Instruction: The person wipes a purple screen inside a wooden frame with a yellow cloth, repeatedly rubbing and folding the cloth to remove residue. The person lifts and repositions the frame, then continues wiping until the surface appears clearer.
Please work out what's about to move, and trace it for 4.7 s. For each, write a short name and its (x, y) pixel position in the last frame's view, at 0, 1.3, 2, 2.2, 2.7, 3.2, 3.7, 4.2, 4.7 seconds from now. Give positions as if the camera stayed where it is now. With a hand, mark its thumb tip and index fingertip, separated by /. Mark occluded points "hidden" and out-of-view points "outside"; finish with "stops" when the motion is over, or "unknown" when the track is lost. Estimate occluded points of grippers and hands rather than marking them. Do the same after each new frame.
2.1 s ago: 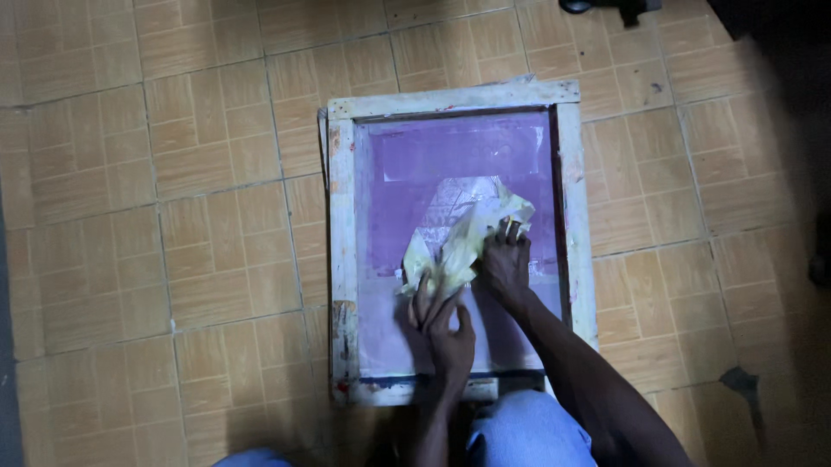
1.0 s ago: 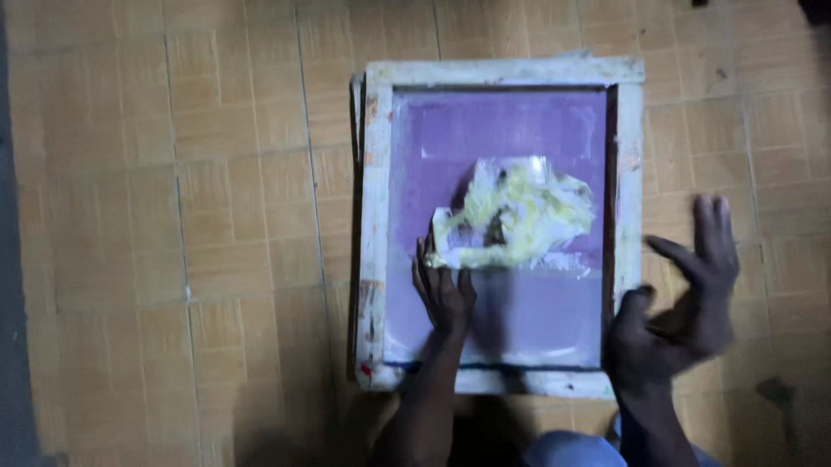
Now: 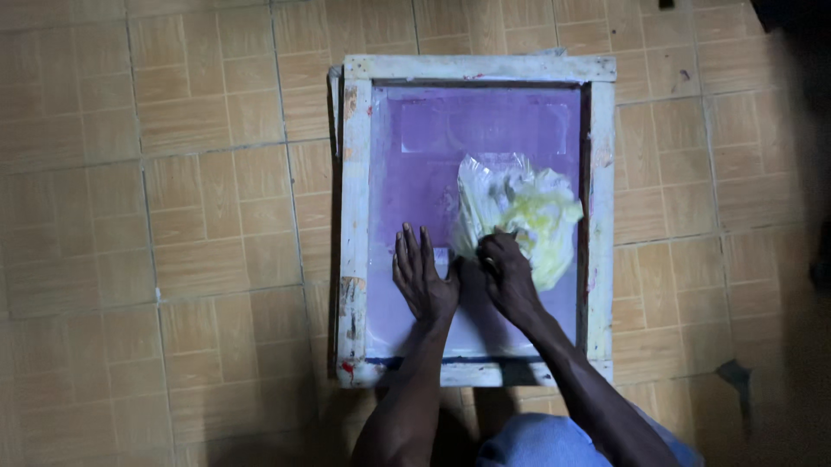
crumpled yellow-white wad: (519, 221) (572, 219) (571, 242) (574, 243) (562, 218) (546, 240) (535, 250) (530, 250) (537, 263)
left hand: (463, 253)/(425, 229) (468, 240)/(449, 204) (486, 254)/(453, 202) (485, 256)/(451, 203) (502, 256)/(449, 201) (490, 250)/(450, 199) (460, 232)/(452, 201) (474, 228)/(453, 200) (420, 242)/(432, 209)
right hand: (481, 262)/(475, 260) (473, 203)/(488, 189) (525, 260)/(528, 271) (536, 273)/(542, 283) (508, 165)/(551, 151) (512, 190)/(520, 196) (489, 240)/(498, 235) (481, 223)/(488, 232) (474, 244)/(488, 236)

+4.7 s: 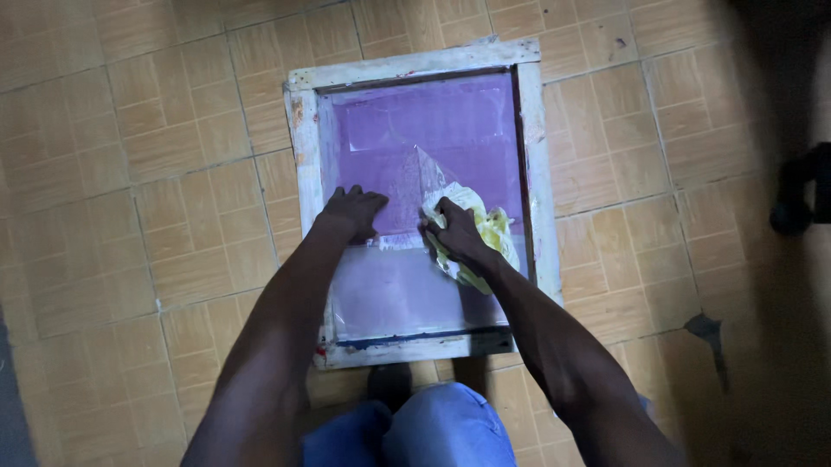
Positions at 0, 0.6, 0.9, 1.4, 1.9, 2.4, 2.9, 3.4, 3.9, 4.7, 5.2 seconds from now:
crumpled yellow-white wad: (473, 233) (468, 226) (464, 206) (471, 200) (490, 239) (464, 267) (461, 241) (425, 248) (397, 218) (430, 250) (375, 240)
left hand: (379, 229)/(389, 198) (392, 232)/(394, 192) (400, 242)/(391, 194) (412, 248)/(396, 188) (418, 253)/(393, 185) (406, 240)/(385, 188) (395, 224)/(383, 193) (429, 247)/(404, 206) (387, 221)/(368, 197) (374, 232)/(396, 221) (348, 207)/(351, 222)
right hand: (421, 223)/(435, 216) (418, 199)/(440, 185) (456, 161)/(485, 135) (416, 176)/(461, 141) (435, 219)/(440, 215) (423, 260)/(428, 257) (487, 242)/(497, 229) (441, 251)/(448, 253) (485, 250)/(483, 247) (449, 219)/(441, 239) (389, 245)/(392, 236)

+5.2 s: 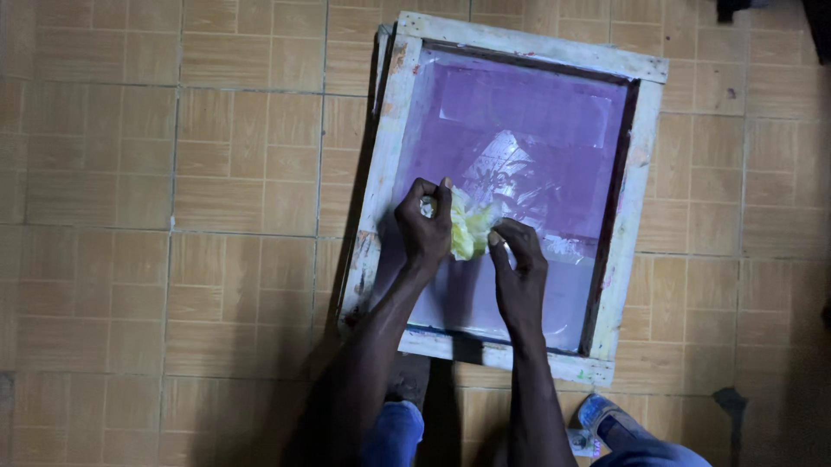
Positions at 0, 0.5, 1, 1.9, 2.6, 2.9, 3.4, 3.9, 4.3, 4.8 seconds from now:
crumpled yellow-white wad: (465, 226) (475, 236) (425, 229) (239, 279) stops
left hand: (446, 181)/(442, 199) (462, 202)/(448, 180) (425, 224)/(410, 213) (245, 301)/(208, 298) (377, 210)/(362, 191) (390, 211)/(367, 178) (392, 209)/(370, 185) (393, 211)/(371, 185) (374, 206)/(369, 184) (360, 210)/(365, 183)
right hand: (489, 236)/(491, 227) (498, 224)/(497, 210) (457, 206)/(452, 198) (281, 292)/(272, 268) (447, 225)/(451, 214) (491, 246)/(533, 223) (524, 265)/(573, 256) (523, 262)/(562, 244) (527, 254)/(564, 240) (409, 249)/(411, 224)

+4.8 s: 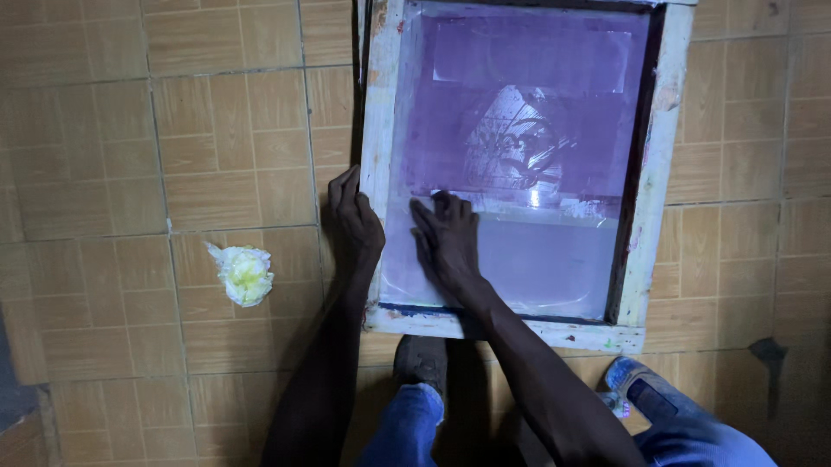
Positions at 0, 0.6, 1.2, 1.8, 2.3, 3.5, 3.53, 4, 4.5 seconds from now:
left hand: (358, 196)/(360, 166) (402, 192)/(385, 170) (618, 242)/(630, 203) (627, 209)/(628, 210) (622, 239)/(619, 225) (616, 213)/(620, 208) (616, 213)/(620, 208) (602, 222)/(601, 220) (391, 209)/(381, 183)
right hand: (415, 231)/(414, 205) (562, 230)/(593, 218) (568, 252)/(576, 251) (568, 254)/(572, 253) (592, 266)/(590, 274) (591, 263)/(589, 270) (591, 263)/(589, 269) (582, 260)/(582, 264) (457, 240)/(461, 209)

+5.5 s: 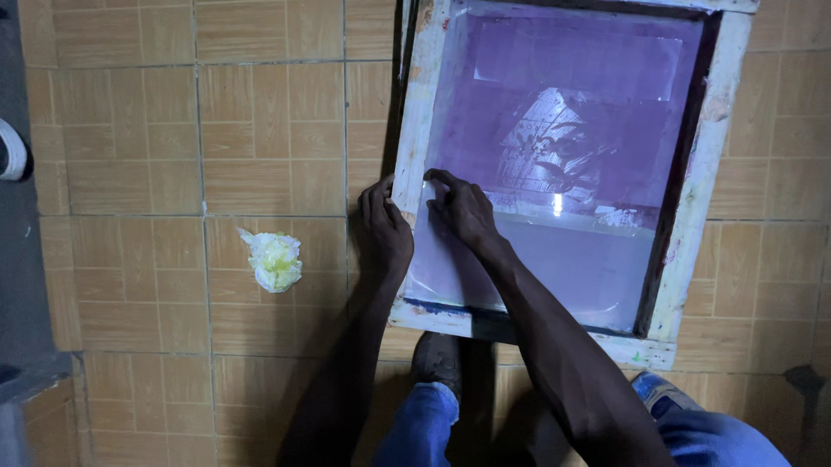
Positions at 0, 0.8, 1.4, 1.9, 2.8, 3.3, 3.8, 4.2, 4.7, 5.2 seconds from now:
strip of clear tape: (539, 211) (539, 211) (535, 211) (530, 208) (532, 209) (561, 215) (507, 197) (507, 199) (572, 214) (612, 206)
left hand: (385, 202)/(395, 177) (385, 201)/(394, 177) (420, 204)/(425, 180) (435, 207)/(432, 203) (416, 212)/(437, 185) (468, 223)/(476, 196) (495, 209)/(494, 197) (481, 211)/(491, 190) (528, 228)/(498, 185) (521, 231)/(503, 188)
right hand: (434, 204)/(426, 177) (432, 185)/(428, 179) (441, 204)/(440, 171) (443, 194)/(455, 184) (526, 228)/(518, 230) (576, 220)/(568, 226) (519, 202)/(517, 201) (507, 209)/(508, 207) (588, 222)/(593, 226) (622, 216)/(639, 205)

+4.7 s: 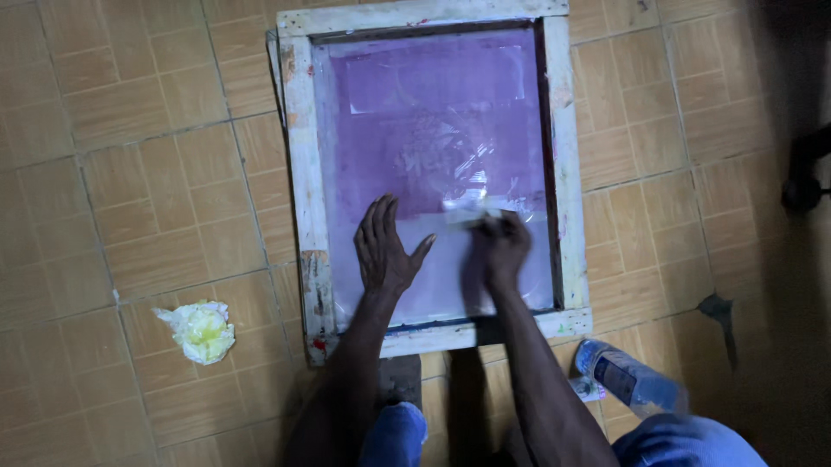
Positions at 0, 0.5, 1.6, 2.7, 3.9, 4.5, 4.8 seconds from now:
strip of clear tape: (475, 211) (501, 196) (475, 208) (509, 229) (517, 225) (504, 211) (512, 202)
left hand: (434, 234)/(397, 202) (431, 238)/(403, 203) (473, 227)/(471, 195) (501, 244)/(507, 232) (504, 239)/(507, 227) (493, 217)/(496, 214) (505, 222)/(514, 208)
right hand: (490, 216)/(494, 219) (511, 204)/(520, 191) (470, 210)/(478, 215) (499, 242)/(510, 231) (534, 244)/(541, 231) (503, 219)/(510, 203) (507, 202)/(518, 203)

